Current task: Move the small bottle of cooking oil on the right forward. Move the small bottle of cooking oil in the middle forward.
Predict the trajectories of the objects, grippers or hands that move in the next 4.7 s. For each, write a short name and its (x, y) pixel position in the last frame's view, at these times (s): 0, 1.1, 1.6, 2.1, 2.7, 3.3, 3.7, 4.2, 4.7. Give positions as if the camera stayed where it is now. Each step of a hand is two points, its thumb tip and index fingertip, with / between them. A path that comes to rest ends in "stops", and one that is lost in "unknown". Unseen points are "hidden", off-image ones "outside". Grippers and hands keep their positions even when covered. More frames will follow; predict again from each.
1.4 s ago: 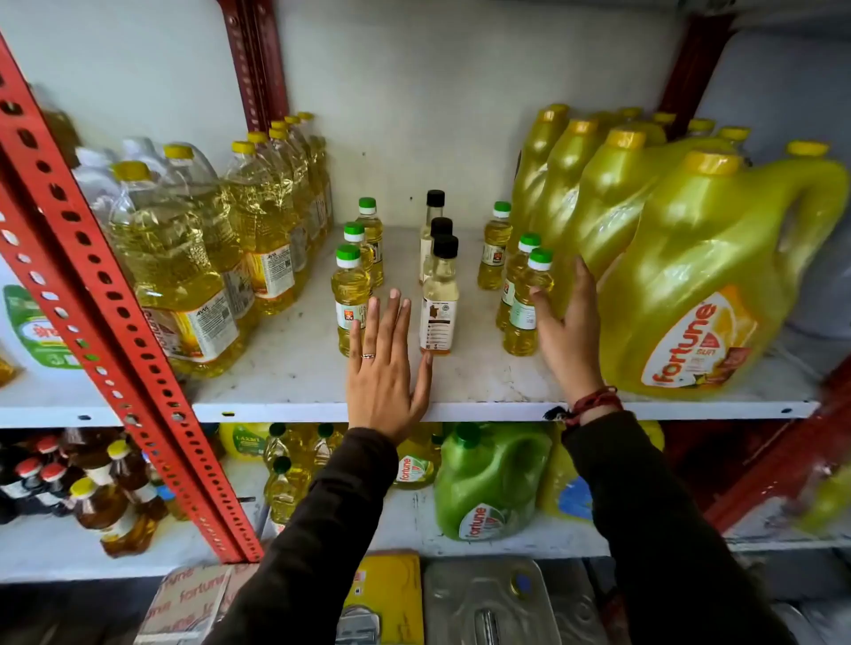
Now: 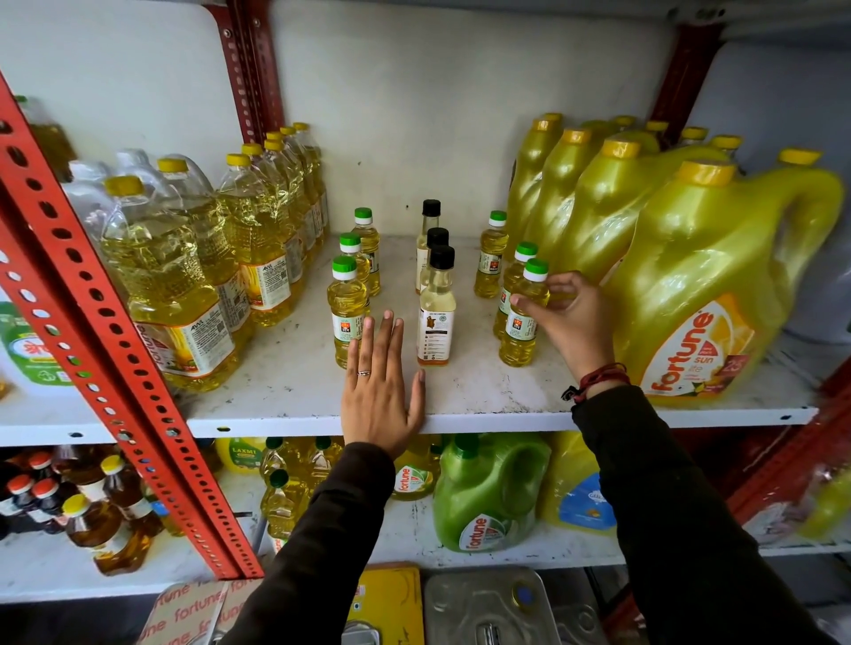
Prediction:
small green-capped oil bottle: (524, 315) (527, 320) (547, 351) (550, 355) (548, 345) stops
small black-capped oil bottle: (436, 313) (436, 313) (436, 313) (436, 313) (436, 313) (430, 313) (433, 312) (436, 313) (433, 333)
left hand: (420, 367)/(390, 319) (420, 370)/(390, 321) (420, 368)/(389, 317) (420, 368)/(388, 318) (395, 361)/(364, 308) (317, 366)/(292, 317) stops
right hand: (510, 298)/(542, 283) (517, 310)/(536, 292) (539, 341)/(557, 313) (540, 346)/(558, 319) (545, 317)/(592, 273) (432, 292)/(433, 273) (428, 287)/(452, 276) (432, 294)/(450, 281) (431, 311)/(447, 294)

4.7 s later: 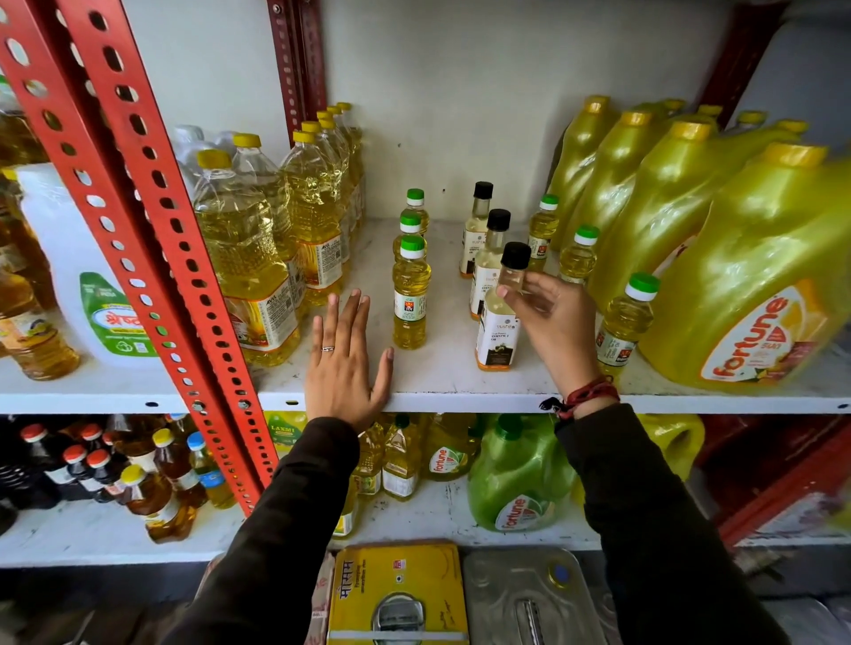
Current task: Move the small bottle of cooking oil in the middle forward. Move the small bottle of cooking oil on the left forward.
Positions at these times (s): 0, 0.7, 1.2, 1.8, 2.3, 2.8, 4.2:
small black-capped oil bottle: (501, 313) (518, 332) (517, 325) stops
small green-capped oil bottle: (410, 294) (410, 294) (410, 294) (407, 293) (409, 293) (410, 294) (402, 333)
left hand: (388, 344)/(357, 295) (386, 344)/(357, 294) (386, 344)/(357, 294) (353, 347)/(332, 297) stops
right hand: (501, 290)/(513, 274) (517, 311)/(532, 290) (522, 285)/(565, 246) (401, 285)/(409, 257) (383, 278)/(426, 264) (397, 282)/(421, 260) (384, 320)/(413, 290)

